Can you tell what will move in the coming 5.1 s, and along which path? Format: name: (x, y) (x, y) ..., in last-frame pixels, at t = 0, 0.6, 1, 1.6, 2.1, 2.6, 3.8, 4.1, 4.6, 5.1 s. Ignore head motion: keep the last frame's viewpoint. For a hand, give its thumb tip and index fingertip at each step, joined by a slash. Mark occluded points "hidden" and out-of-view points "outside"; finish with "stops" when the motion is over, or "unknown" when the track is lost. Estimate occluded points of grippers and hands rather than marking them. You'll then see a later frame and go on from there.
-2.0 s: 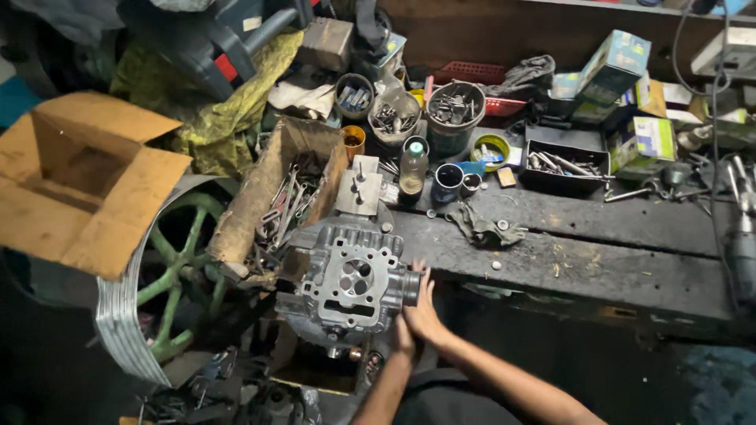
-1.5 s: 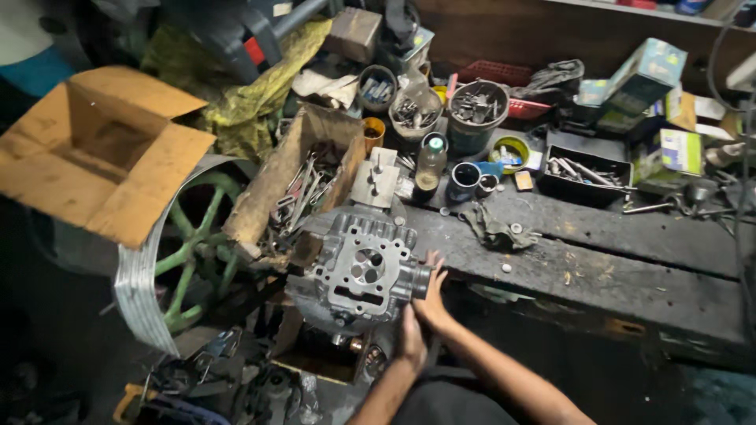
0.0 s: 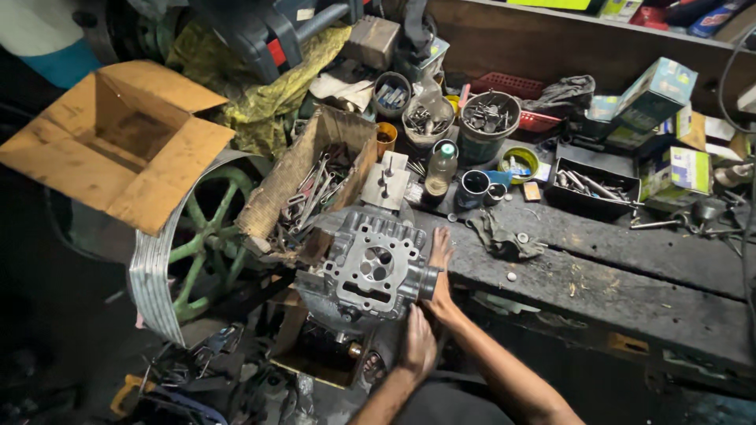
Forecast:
left hand: (406, 303)/(423, 294) (402, 299)/(420, 295) (399, 300)/(412, 293) (404, 287)/(419, 282) (407, 286)/(422, 283) (401, 288)/(413, 283) (422, 326)/(426, 315) (425, 332)/(429, 321) (422, 330)/(427, 319) (405, 312)/(411, 300)
right hand: (408, 271)/(439, 235) (412, 287)/(421, 259) (407, 268)/(431, 240) (415, 286)/(421, 264) (420, 289)/(426, 263) (410, 286)/(416, 264) (420, 298)/(414, 284) (421, 303)/(413, 295) (420, 313)/(413, 301) (394, 297)/(392, 272)

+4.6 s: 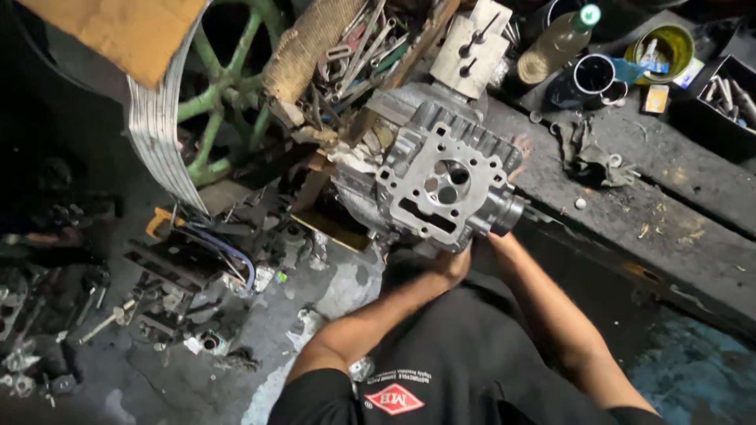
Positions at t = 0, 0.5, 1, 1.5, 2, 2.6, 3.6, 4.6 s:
thin metal rod tool: hidden hidden (478, 234) (482, 218) (477, 219) (484, 223) (478, 216) hidden
left hand: (462, 223)/(468, 211) (449, 201)/(459, 189) (416, 250)/(425, 239) (431, 269)/(440, 260) (437, 260)/(449, 255) (426, 253)/(439, 250) (420, 249)/(428, 248) (442, 197)/(456, 190)
right hand: (468, 208)/(462, 191) (454, 191)/(460, 160) (490, 251)/(477, 253) (499, 228)/(491, 237) (496, 229)/(505, 238) (500, 225)/(491, 239) (482, 224)/(474, 230) (507, 182)/(513, 167)

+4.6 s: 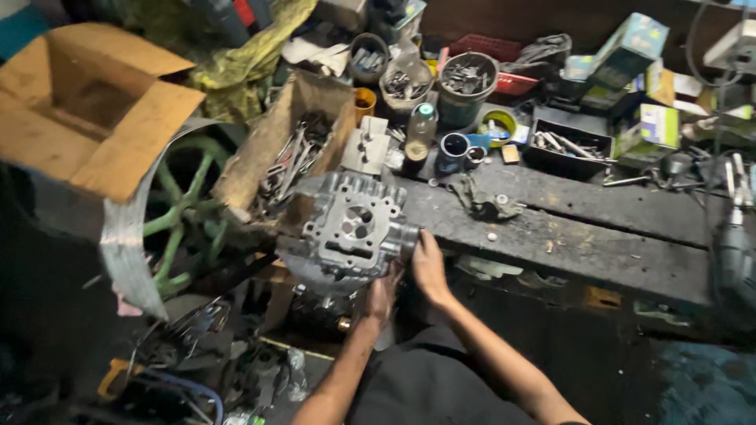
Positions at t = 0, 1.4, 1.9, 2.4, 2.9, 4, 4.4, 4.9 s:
left hand: (381, 271)/(393, 264) (389, 266)/(390, 254) (393, 262)/(395, 249) (389, 256)/(396, 243) (398, 249)/(408, 233) (383, 267)/(390, 255) (389, 260)/(395, 247) (389, 270)/(393, 258)
right hand: (418, 240)/(420, 229) (394, 236)/(396, 219) (396, 233)/(412, 207) (391, 239)/(405, 211) (383, 241)/(407, 219) (368, 250)/(398, 210) (383, 246)/(400, 222) (379, 244)/(406, 209)

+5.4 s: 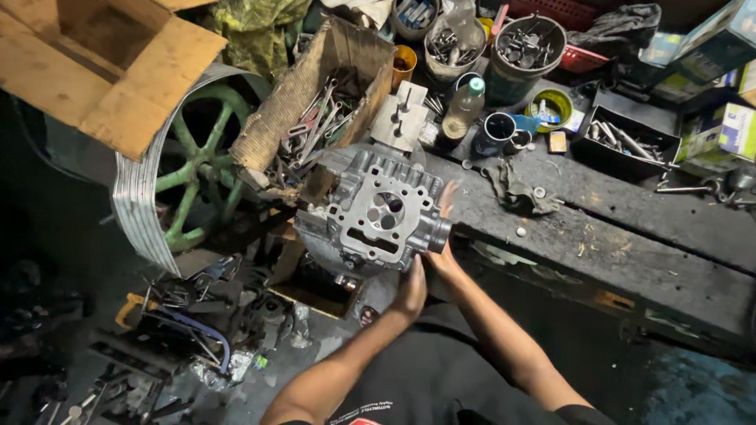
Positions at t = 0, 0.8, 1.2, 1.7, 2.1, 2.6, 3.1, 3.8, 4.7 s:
left hand: (407, 255)/(415, 242) (417, 230)/(431, 222) (419, 230)/(433, 224) (414, 230)/(429, 223) (413, 229)/(426, 221) (411, 225)/(420, 215) (417, 223)/(425, 212) (430, 226)/(446, 215) (429, 235)/(449, 225)
right hand: (410, 230)/(450, 192) (427, 240)/(432, 218) (427, 243)/(424, 219) (420, 242)/(417, 222) (428, 232)/(430, 213) (429, 236)/(422, 224) (432, 237)/(424, 225) (433, 208)/(425, 196) (432, 216)/(421, 205)

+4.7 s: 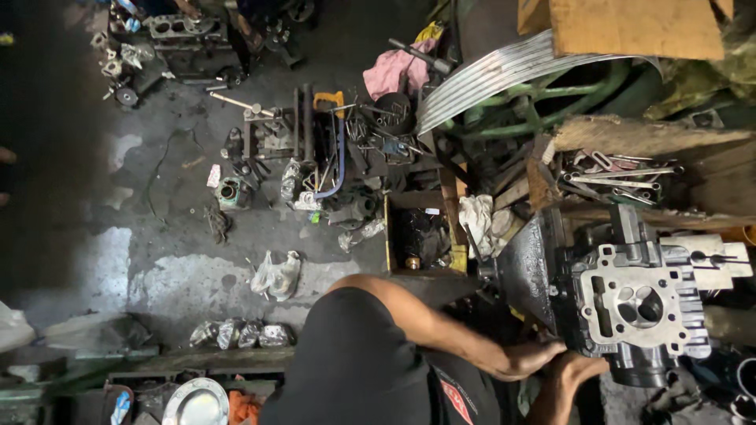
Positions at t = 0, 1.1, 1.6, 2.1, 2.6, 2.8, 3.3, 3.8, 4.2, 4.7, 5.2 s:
left hand: (555, 333)/(575, 348) (552, 322)/(560, 323) (558, 328)/(566, 326) (586, 333)/(597, 333) (593, 331)/(605, 333) (549, 342)/(561, 344) unknown
right hand: (608, 337)/(603, 317) (541, 338)/(547, 329) (549, 342)/(556, 327) (554, 338)/(564, 330) (561, 326)/(601, 334) (590, 322)/(650, 352) (596, 326)/(658, 350) (596, 319)/(651, 332) (593, 318)/(644, 338) (588, 313)/(646, 339) (588, 321)/(647, 341)

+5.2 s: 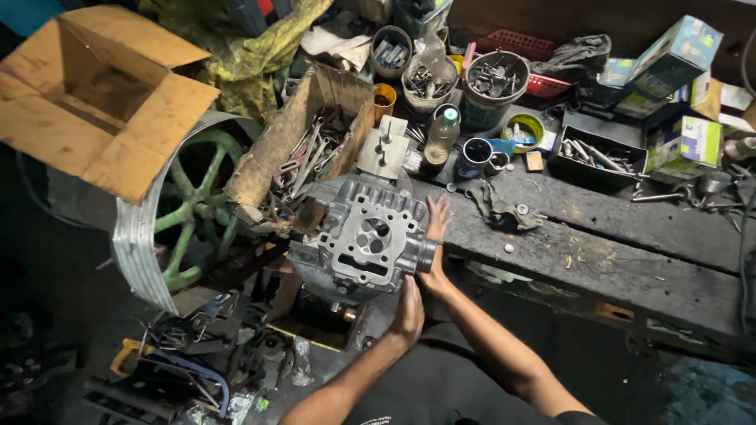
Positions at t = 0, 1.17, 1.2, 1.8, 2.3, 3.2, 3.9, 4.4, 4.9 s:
left hand: (404, 278)/(414, 267) (423, 276)/(416, 264) (423, 279)/(417, 266) (418, 294)/(414, 279) (418, 292)/(413, 274) (421, 286)/(422, 270) (382, 295)/(393, 286) (360, 324)/(371, 315) (376, 324)/(387, 318)
right hand: (405, 244)/(431, 210) (414, 270)/(403, 262) (411, 268)/(403, 259) (417, 247)/(425, 223) (415, 240)/(417, 219) (410, 242)/(439, 212) (420, 267)/(413, 276) (424, 297)/(423, 300) (426, 289)/(423, 296)

